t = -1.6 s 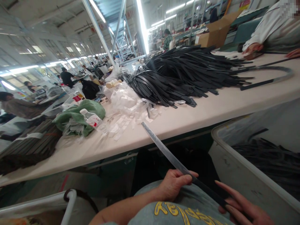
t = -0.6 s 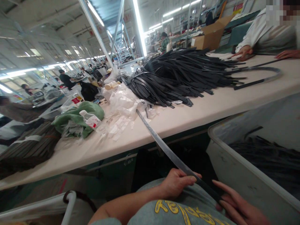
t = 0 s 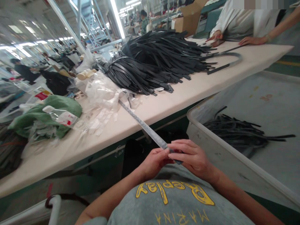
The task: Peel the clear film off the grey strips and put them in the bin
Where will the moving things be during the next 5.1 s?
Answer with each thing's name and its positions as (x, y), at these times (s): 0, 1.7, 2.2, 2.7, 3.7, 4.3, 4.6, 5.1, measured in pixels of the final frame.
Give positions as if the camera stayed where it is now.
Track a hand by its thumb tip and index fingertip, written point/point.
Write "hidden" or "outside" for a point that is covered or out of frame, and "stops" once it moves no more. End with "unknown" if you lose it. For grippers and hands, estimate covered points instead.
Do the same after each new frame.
dark grey strip: (155, 136) (184, 137) hidden hidden hidden hidden hidden hidden
clear film sleeve: (143, 125) (173, 148) hidden hidden hidden hidden hidden hidden
clear film sleeve: hidden hidden hidden hidden (117, 102) (129, 120) (129, 118) (130, 123)
left hand: (170, 151)/(176, 151) (169, 152)/(171, 151) (142, 136)/(145, 135) (118, 117)/(116, 117) (118, 109)/(119, 111) (134, 131)/(137, 132) (137, 129)/(140, 133) (135, 130)/(137, 134)
right hand: (179, 158)/(170, 157) (204, 118)/(191, 121) unknown

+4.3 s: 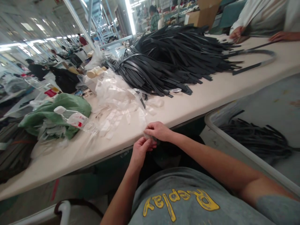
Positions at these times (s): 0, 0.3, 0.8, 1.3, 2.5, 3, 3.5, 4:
dark grey strip: hidden hidden hidden (157, 87) (187, 153) (182, 140) (177, 146) (173, 145)
clear film sleeve: (144, 125) (145, 122) (145, 128) (141, 131) (152, 119) (151, 124) (154, 124) (152, 126)
left hand: (152, 138)/(153, 139) (155, 136)/(157, 139) (152, 136)/(153, 140) (148, 135)/(149, 137) (162, 126)/(162, 128) (158, 130)/(159, 132) (165, 134)/(165, 136) (170, 143)/(172, 144)
right hand: (145, 131)/(148, 135) (148, 132)/(150, 135) (158, 93)/(160, 89) (158, 91)/(160, 88) (215, 163)/(210, 155) (189, 148)/(183, 151) (179, 150)/(179, 157) (185, 153)/(177, 142)

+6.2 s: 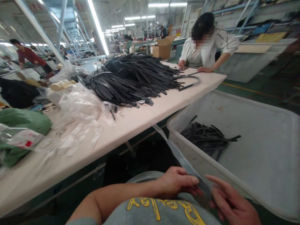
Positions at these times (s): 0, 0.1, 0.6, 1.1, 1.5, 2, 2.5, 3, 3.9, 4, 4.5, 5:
dark grey strip: (199, 179) (187, 170) (150, 162) (146, 163) (154, 163) (146, 163) (161, 189) (163, 150) (165, 143) (172, 144) hidden hidden
clear film sleeve: (176, 152) (171, 153) (136, 154) (135, 156) (134, 155) (139, 160) (148, 174) (173, 164) (157, 158) (163, 158) hidden hidden
left hand: (198, 179)/(199, 181) (185, 169)/(185, 171) (148, 159)/(148, 161) (139, 156)/(139, 158) (134, 154)/(134, 156) (139, 156)/(142, 158) (143, 149)/(145, 150) (164, 158)/(166, 164) (155, 160)/(157, 161) (149, 159)/(151, 159) (113, 155)/(118, 154) unknown

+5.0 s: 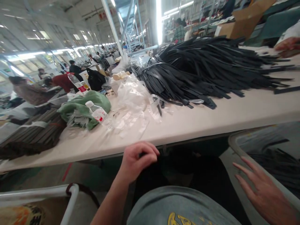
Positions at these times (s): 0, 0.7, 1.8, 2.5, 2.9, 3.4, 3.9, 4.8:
dark grey strip: hidden hidden hidden (187, 99) (191, 115) (220, 179) (203, 176) (184, 163)
clear film sleeve: hidden (152, 138) (154, 143) (148, 141) (163, 135) (174, 122) (167, 128) (157, 136)
right hand: (239, 177)/(232, 162) (161, 149)/(159, 153) (158, 135)/(158, 136) (185, 106)/(188, 102) (198, 125)/(200, 131) outside (272, 219)/(263, 212) (192, 174)/(191, 181)

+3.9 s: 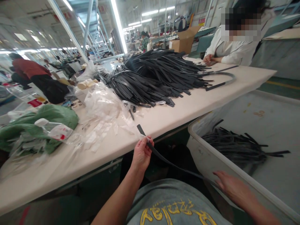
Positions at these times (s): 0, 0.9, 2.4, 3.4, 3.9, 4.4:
dark grey strip: (171, 164) (153, 159) (163, 165) (167, 168) (164, 162) (151, 165)
clear film sleeve: (136, 131) (128, 141) (143, 147) (142, 146) (151, 151) (169, 186)
left hand: (146, 137)/(147, 138) (138, 148)/(141, 148) (169, 170)/(173, 169) (176, 173)/(178, 172) (183, 178)/(187, 178) (120, 128)/(123, 125)
right hand: (216, 180)/(212, 177) (160, 166)/(161, 172) (183, 181)/(175, 164) (200, 198)/(190, 186) (201, 189)/(190, 186) unknown

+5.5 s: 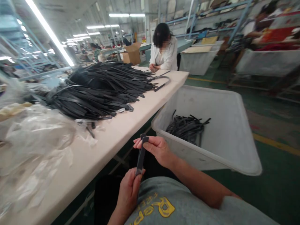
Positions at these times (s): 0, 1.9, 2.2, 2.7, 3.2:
clear film sleeve: hidden (57, 162) (68, 168) (76, 171) (87, 171)
left hand: (142, 175)/(145, 173) (52, 193)/(54, 195) (76, 193)/(77, 199) (76, 195)/(78, 191) (70, 195)/(74, 187)
right hand: (145, 146)/(138, 151) (145, 163)/(144, 161) (91, 176)/(93, 179) (85, 169)/(88, 175) (87, 167)/(91, 169)

